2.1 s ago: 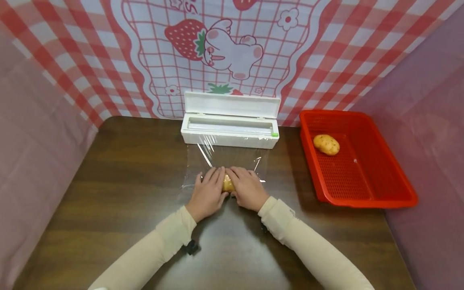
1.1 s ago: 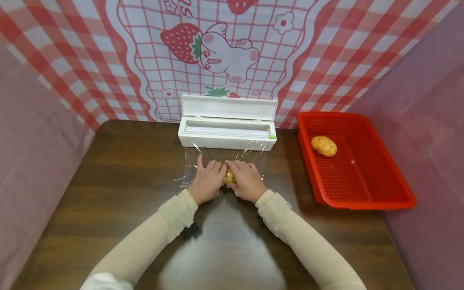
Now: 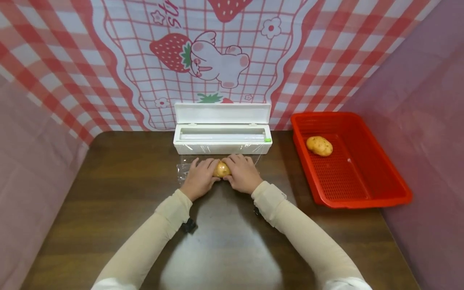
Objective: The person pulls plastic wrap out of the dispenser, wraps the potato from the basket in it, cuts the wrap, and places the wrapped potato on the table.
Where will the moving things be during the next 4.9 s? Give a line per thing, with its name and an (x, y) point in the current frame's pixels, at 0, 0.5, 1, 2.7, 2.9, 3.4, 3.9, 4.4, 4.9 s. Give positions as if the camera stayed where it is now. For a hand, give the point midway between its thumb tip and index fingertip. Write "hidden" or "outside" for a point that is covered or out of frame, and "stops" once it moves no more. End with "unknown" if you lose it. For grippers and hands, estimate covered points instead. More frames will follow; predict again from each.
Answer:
yellow potato: (222, 169) (224, 164) (226, 161) (223, 157) (223, 157) (223, 157) (225, 157) (227, 158) (225, 162)
clear plastic wrap sheet: (220, 166) (213, 163) (215, 160) (228, 153) (228, 153) (228, 153) (226, 158) (224, 161) (223, 167)
left hand: (225, 168) (227, 164) (228, 161) (269, 140) (261, 140) (180, 143) unknown
right hand: (227, 167) (227, 161) (231, 159) (269, 142) (268, 142) (267, 143) (267, 143) (269, 138) (233, 164)

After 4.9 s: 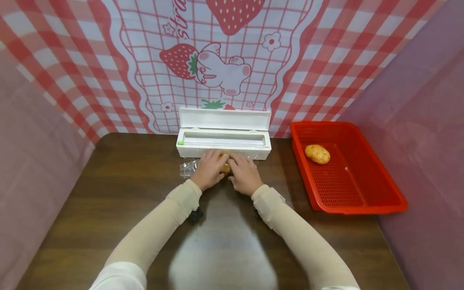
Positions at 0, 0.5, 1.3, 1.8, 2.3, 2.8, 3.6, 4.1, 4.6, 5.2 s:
yellow potato: (225, 165) (225, 167) (226, 169) (226, 172) (224, 181) (232, 185) (230, 187) (230, 184) (227, 180) (230, 187)
clear plastic wrap sheet: (223, 166) (221, 166) (222, 169) (222, 171) (221, 181) (225, 183) (227, 191) (225, 189) (223, 189) (220, 211)
left hand: (232, 165) (232, 165) (233, 169) (232, 168) (228, 184) (237, 183) (230, 184) (232, 183) (234, 182) (246, 188)
right hand: (233, 167) (232, 168) (232, 171) (229, 172) (230, 178) (236, 179) (235, 181) (238, 180) (232, 168) (234, 164)

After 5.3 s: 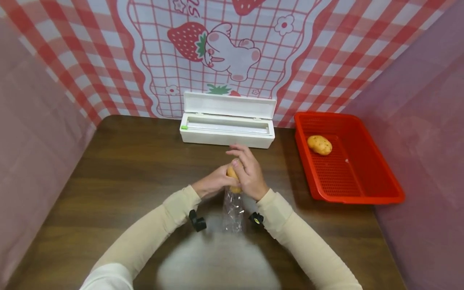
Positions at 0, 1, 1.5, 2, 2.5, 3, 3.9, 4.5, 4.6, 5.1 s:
yellow potato: (233, 177) (228, 173) (226, 183) (230, 186) (233, 195) (233, 195) (234, 207) stops
clear plastic wrap sheet: (233, 198) (229, 193) (231, 199) (235, 203) (236, 217) (238, 213) (239, 202) (237, 204) (237, 203) (236, 207)
left hand: (249, 179) (233, 162) (229, 165) (236, 167) (239, 175) (240, 180) (241, 183) stops
right hand: (234, 155) (237, 175) (230, 184) (224, 185) (226, 196) (224, 201) (228, 198) (229, 188) (229, 187) (226, 193)

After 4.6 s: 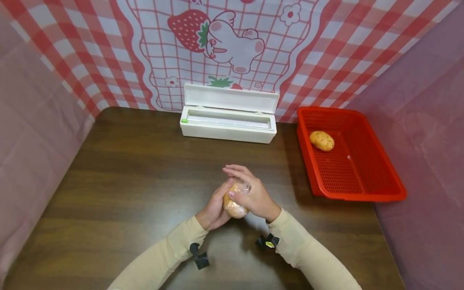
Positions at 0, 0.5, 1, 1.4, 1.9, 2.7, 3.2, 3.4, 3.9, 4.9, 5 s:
yellow potato: (236, 202) (236, 206) (234, 205) (232, 205) (233, 206) (240, 194) (240, 194) (237, 195) (219, 187) (183, 174) (183, 173)
clear plastic wrap sheet: (238, 200) (237, 204) (234, 205) (232, 205) (233, 206) (240, 194) (240, 194) (237, 195) (220, 186) (183, 173) (183, 172)
left hand: (245, 179) (243, 182) (243, 183) (242, 183) (245, 189) (245, 177) (251, 184) (248, 185) (228, 179) (197, 162) (196, 161)
right hand: (229, 183) (227, 189) (229, 188) (227, 187) (229, 190) (240, 178) (239, 177) (238, 177) (243, 175) (246, 185) (246, 185)

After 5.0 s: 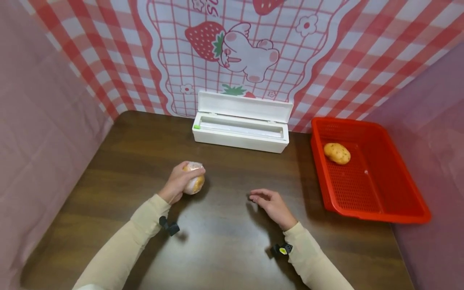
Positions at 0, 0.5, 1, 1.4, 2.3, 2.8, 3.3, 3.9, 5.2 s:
yellow potato: (193, 178) (179, 161) (175, 146) (174, 136) (174, 135) (174, 135) hidden hidden hidden
clear plastic wrap sheet: (193, 177) (179, 160) (175, 146) (174, 136) (174, 135) (174, 135) hidden hidden hidden
left hand: (206, 167) (192, 150) (184, 135) (181, 126) (191, 113) (222, 131) (184, 125) (178, 124) (177, 123)
right hand: (255, 194) (255, 195) (257, 195) (257, 196) (266, 152) (270, 137) stops

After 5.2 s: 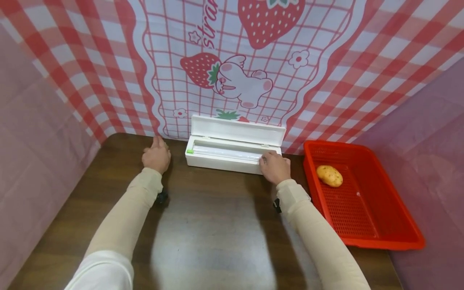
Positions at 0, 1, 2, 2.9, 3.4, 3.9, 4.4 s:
clear plastic wrap roll end: (231, 154) (231, 154) (240, 154) (239, 150) stops
left hand: (170, 143) (171, 148) (220, 150) (217, 149) (217, 149) (211, 147) (209, 145)
right hand: (265, 158) (265, 158) (266, 156) (267, 155) (271, 154) (271, 156) (275, 153)

